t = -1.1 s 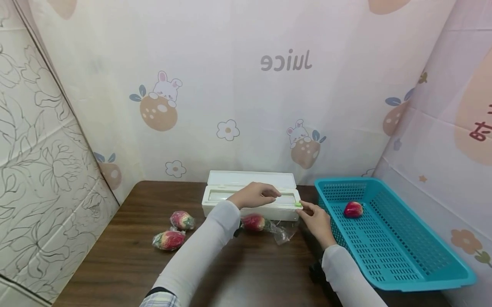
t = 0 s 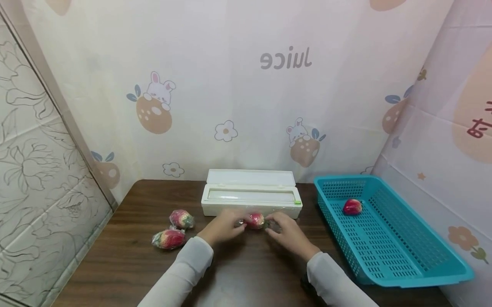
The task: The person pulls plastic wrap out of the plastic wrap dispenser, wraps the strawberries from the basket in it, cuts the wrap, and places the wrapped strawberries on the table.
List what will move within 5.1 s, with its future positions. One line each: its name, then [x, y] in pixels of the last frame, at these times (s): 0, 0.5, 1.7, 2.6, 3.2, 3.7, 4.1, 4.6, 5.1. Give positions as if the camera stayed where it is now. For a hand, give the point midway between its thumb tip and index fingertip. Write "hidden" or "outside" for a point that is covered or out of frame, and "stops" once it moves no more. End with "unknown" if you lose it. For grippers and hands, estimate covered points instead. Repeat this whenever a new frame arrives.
red strawberry: [255, 221] [253, 225] [250, 222] [252, 218] [251, 220] [253, 217] [254, 216] [254, 213] [254, 210]
clear plastic wrap sheet: [260, 223] [258, 224] [254, 223] [254, 221] [254, 223] [255, 219] [256, 218] [255, 215] [255, 213]
left hand: [257, 224] [257, 228] [258, 225] [257, 219] [254, 225] [254, 222] [255, 220] [248, 213] [249, 215]
right hand: [272, 226] [269, 228] [264, 223] [265, 219] [266, 219] [268, 220] [268, 218] [269, 215] [270, 211]

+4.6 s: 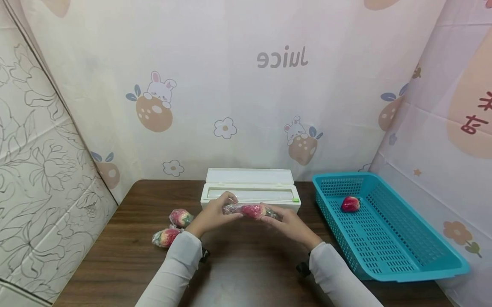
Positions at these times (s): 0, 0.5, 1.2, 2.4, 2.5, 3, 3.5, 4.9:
left hand: [247, 211] [248, 213] [252, 215] [254, 205] [254, 206] [258, 209] [261, 211] [263, 210]

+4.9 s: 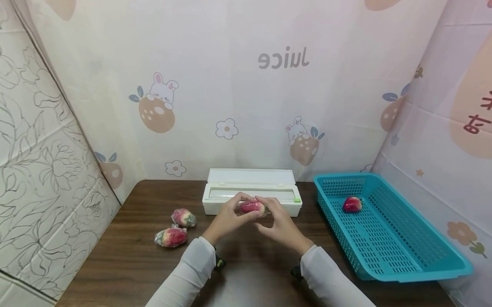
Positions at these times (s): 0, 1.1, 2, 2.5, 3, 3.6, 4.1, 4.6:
red strawberry: [253, 207] [251, 213] [248, 220] [227, 220] [210, 225] [198, 228] [196, 230] [191, 231]
red strawberry: [171, 237] [171, 237] [171, 237] [171, 237] [171, 237] [155, 239] [152, 240] [145, 247]
clear plastic wrap sheet: [253, 207] [251, 213] [248, 220] [227, 220] [210, 225] [198, 228] [196, 230] [191, 231]
left hand: [264, 210] [260, 215] [257, 223] [236, 222] [217, 226] [208, 228] [207, 231] [200, 232]
right hand: [262, 212] [262, 215] [258, 220] [260, 220] [265, 221] [270, 225] stops

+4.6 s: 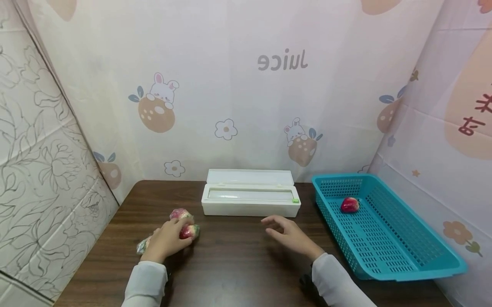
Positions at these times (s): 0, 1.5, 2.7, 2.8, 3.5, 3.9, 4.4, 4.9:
left hand: [199, 232] [200, 227] [201, 230] [201, 229] [221, 230] [236, 238] [242, 247] [236, 237]
right hand: [272, 226] [275, 226] [279, 225] [280, 225] [282, 223] [285, 221] [295, 220] [300, 213]

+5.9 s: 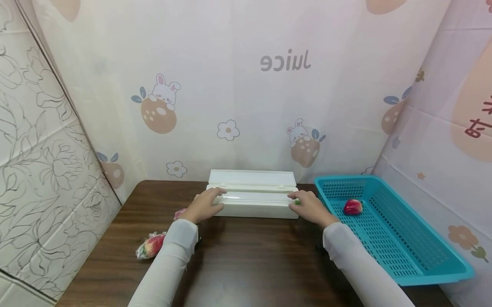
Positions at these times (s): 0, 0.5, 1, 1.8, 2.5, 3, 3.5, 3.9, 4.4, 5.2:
clear plastic wrap sheet: [252, 198] [252, 198] [252, 199] [253, 197] [253, 196] [254, 198] [254, 198] [253, 196] [254, 193] [255, 188]
left hand: [232, 199] [227, 201] [226, 201] [225, 197] [228, 196] [227, 200] [226, 197] [226, 193] [223, 188] [220, 180]
right hand: [297, 201] [297, 203] [297, 203] [298, 199] [297, 196] [296, 201] [296, 199] [297, 194] [303, 190] [309, 183]

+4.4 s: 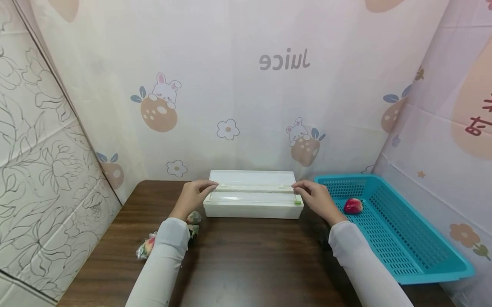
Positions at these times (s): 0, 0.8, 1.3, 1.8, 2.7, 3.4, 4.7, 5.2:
clear plastic wrap sheet: [254, 192] [255, 186] [255, 184] [256, 181] [258, 177] [260, 178] [259, 224] [256, 248]
left hand: [223, 187] [220, 178] [218, 174] [217, 169] [215, 160] [213, 162] [214, 233] [218, 280]
right hand: [302, 188] [309, 181] [314, 176] [319, 170] [326, 161] [330, 163] [329, 226] [314, 267]

